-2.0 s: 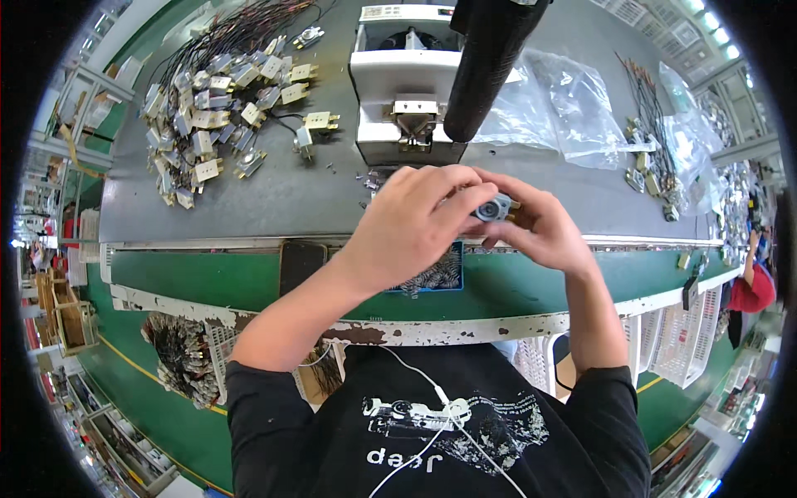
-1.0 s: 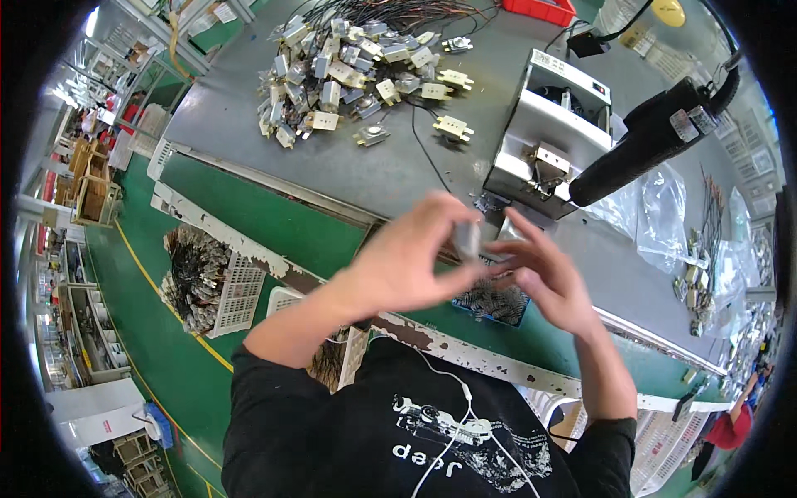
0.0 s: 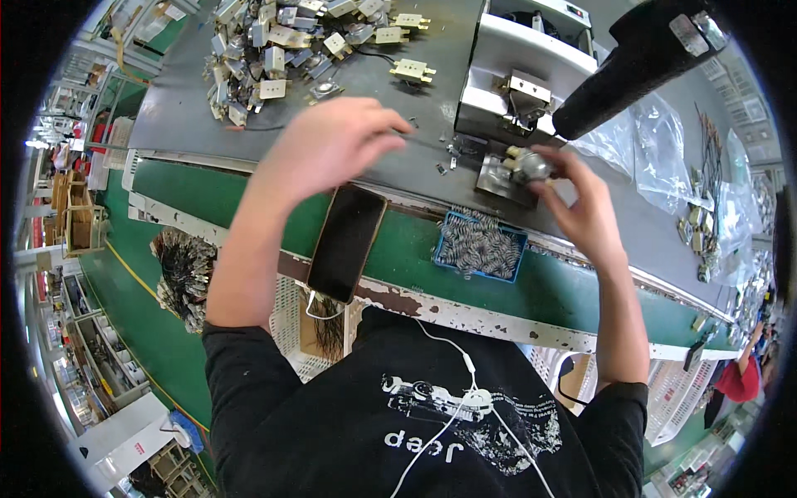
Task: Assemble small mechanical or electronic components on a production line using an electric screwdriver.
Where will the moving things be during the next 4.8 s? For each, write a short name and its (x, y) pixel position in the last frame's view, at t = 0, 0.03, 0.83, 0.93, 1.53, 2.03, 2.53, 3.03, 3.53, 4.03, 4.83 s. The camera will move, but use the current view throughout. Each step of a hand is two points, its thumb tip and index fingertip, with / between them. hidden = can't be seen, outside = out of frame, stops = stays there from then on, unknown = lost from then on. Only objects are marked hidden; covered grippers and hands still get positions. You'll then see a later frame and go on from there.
black electric screwdriver: (633, 68) (633, 68) (633, 68) (633, 68) (636, 82) (667, 120) (661, 122) (643, 132) (624, 116) (629, 122) (678, 173)
metal thermostat switch body: (528, 166) (518, 166) (505, 166) (508, 168) (517, 176) stops
round metal cap with black wire: (534, 166) (526, 167) (516, 170) stops
left hand: (396, 142)/(402, 126) (408, 149)/(415, 133) (455, 168)/(457, 159) (476, 177)/(482, 164) (509, 185)/(515, 170) (508, 185)/(517, 170) (507, 188)/(518, 172) (507, 186)/(517, 171) (507, 186)/(516, 170) (506, 187)/(517, 172) (553, 67)/(553, 42)
right hand: (545, 188)/(545, 150) (540, 187)/(539, 150) (529, 188)/(523, 157) (530, 189)/(528, 160) (628, 55)/(654, 21) (765, 180)/(711, 55) (763, 181)/(694, 39) (603, 97)/(673, 54) (583, 89)/(584, 82) (582, 104)/(586, 89) unknown

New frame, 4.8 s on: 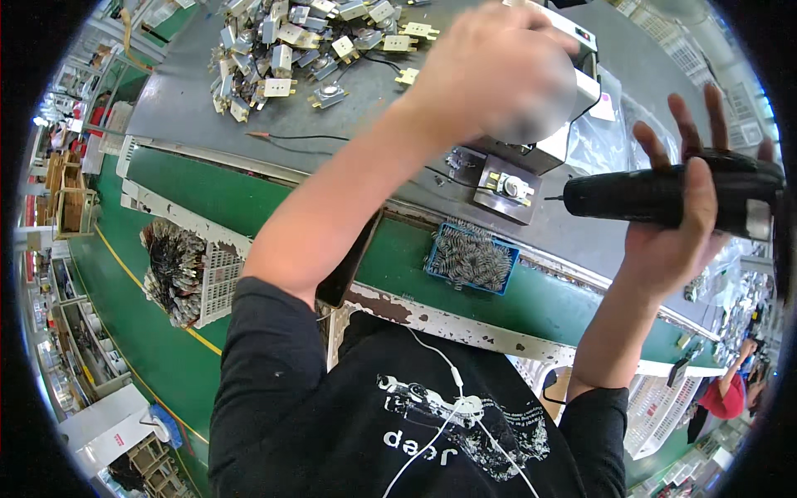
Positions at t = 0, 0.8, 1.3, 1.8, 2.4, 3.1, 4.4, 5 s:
black electric screwdriver: (673, 195) (615, 128) (614, 133) (608, 129) (637, 96) stops
round metal cap with black wire: (513, 187) (513, 187) (513, 187) (513, 187) (488, 178) (478, 184) (490, 189) (487, 190)
left hand: (557, 86)/(560, 62) (506, 201)/(503, 173) (502, 200)/(504, 173) (501, 200)/(501, 174) (470, 185)/(488, 161) (461, 193)/(480, 170) (474, 198)/(495, 176) (472, 200)/(487, 175)
right hand: (695, 150)/(747, 124) (559, 103)/(648, 47) (552, 99)/(650, 59) (541, 112)/(637, 44) (600, 174)/(630, 157) (490, 263)/(483, 250) (646, 217)/(653, 215) (527, 194)/(524, 182)

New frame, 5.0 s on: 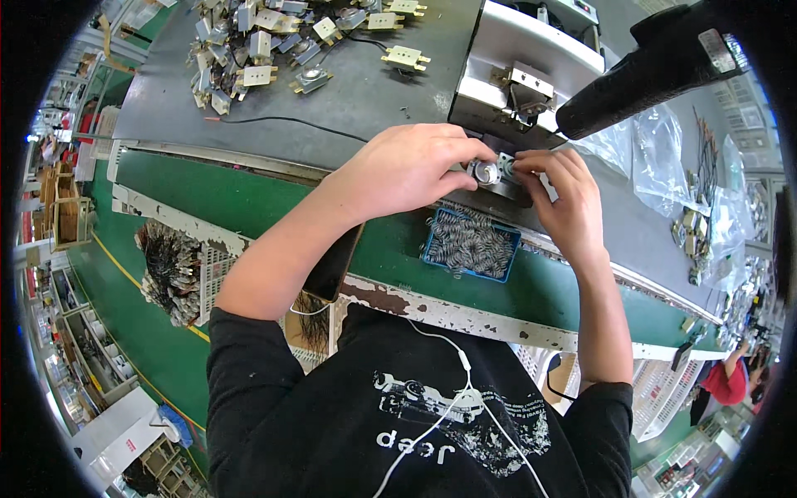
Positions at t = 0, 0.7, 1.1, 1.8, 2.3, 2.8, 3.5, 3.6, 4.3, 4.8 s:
black electric screwdriver: (648, 75) (648, 75) (648, 75) (662, 104) (643, 125) (638, 122) (629, 115) (632, 116) (622, 109) (611, 103)
metal thermostat switch body: (508, 167) (515, 185) (514, 180) (519, 174) stops
round metal cap with black wire: (486, 173) (508, 182) (503, 178) (514, 165) stops
left hand: (470, 185)/(485, 157) (486, 203)/(501, 168) (482, 188)/(500, 161) (501, 176)/(514, 155) (503, 178)/(508, 158) (502, 181)/(507, 158) (506, 178)/(503, 160) (506, 180)/(504, 162) (505, 179)/(504, 158) (506, 182)/(501, 154)
right hand: (527, 176)/(525, 164) (508, 200)/(521, 159) (532, 191)/(548, 154) (687, 53)/(692, 13) (652, 75)/(634, 34) (620, 78)/(658, 39) (596, 79)/(665, 27) (605, 79)/(655, 38) (584, 75)/(656, 21) (553, 76)/(645, 13)

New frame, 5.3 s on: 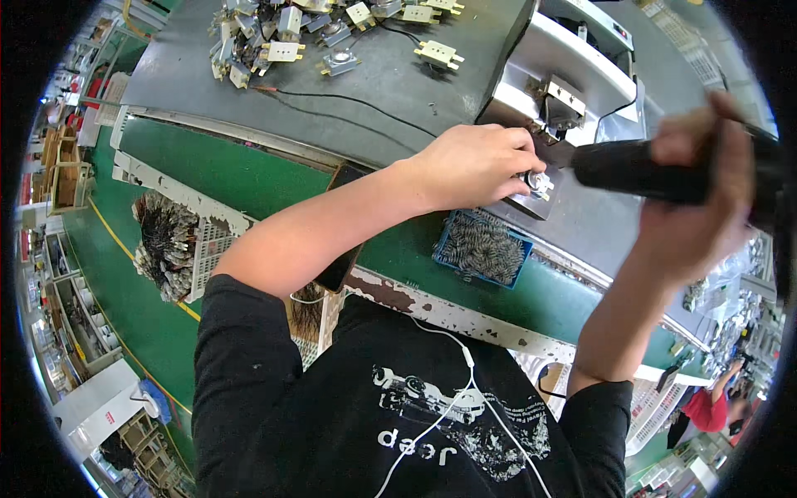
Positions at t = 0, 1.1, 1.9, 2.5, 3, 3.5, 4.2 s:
black electric screwdriver: (679, 169) (658, 62) (671, 158) (664, 153) (672, 159) (685, 145) (690, 162)
left hand: (524, 192)/(529, 170) (522, 192)/(532, 172) (522, 193)/(531, 170) (521, 193)/(533, 169) (514, 199)/(532, 177) (513, 198)/(529, 174) (509, 193)/(545, 174)

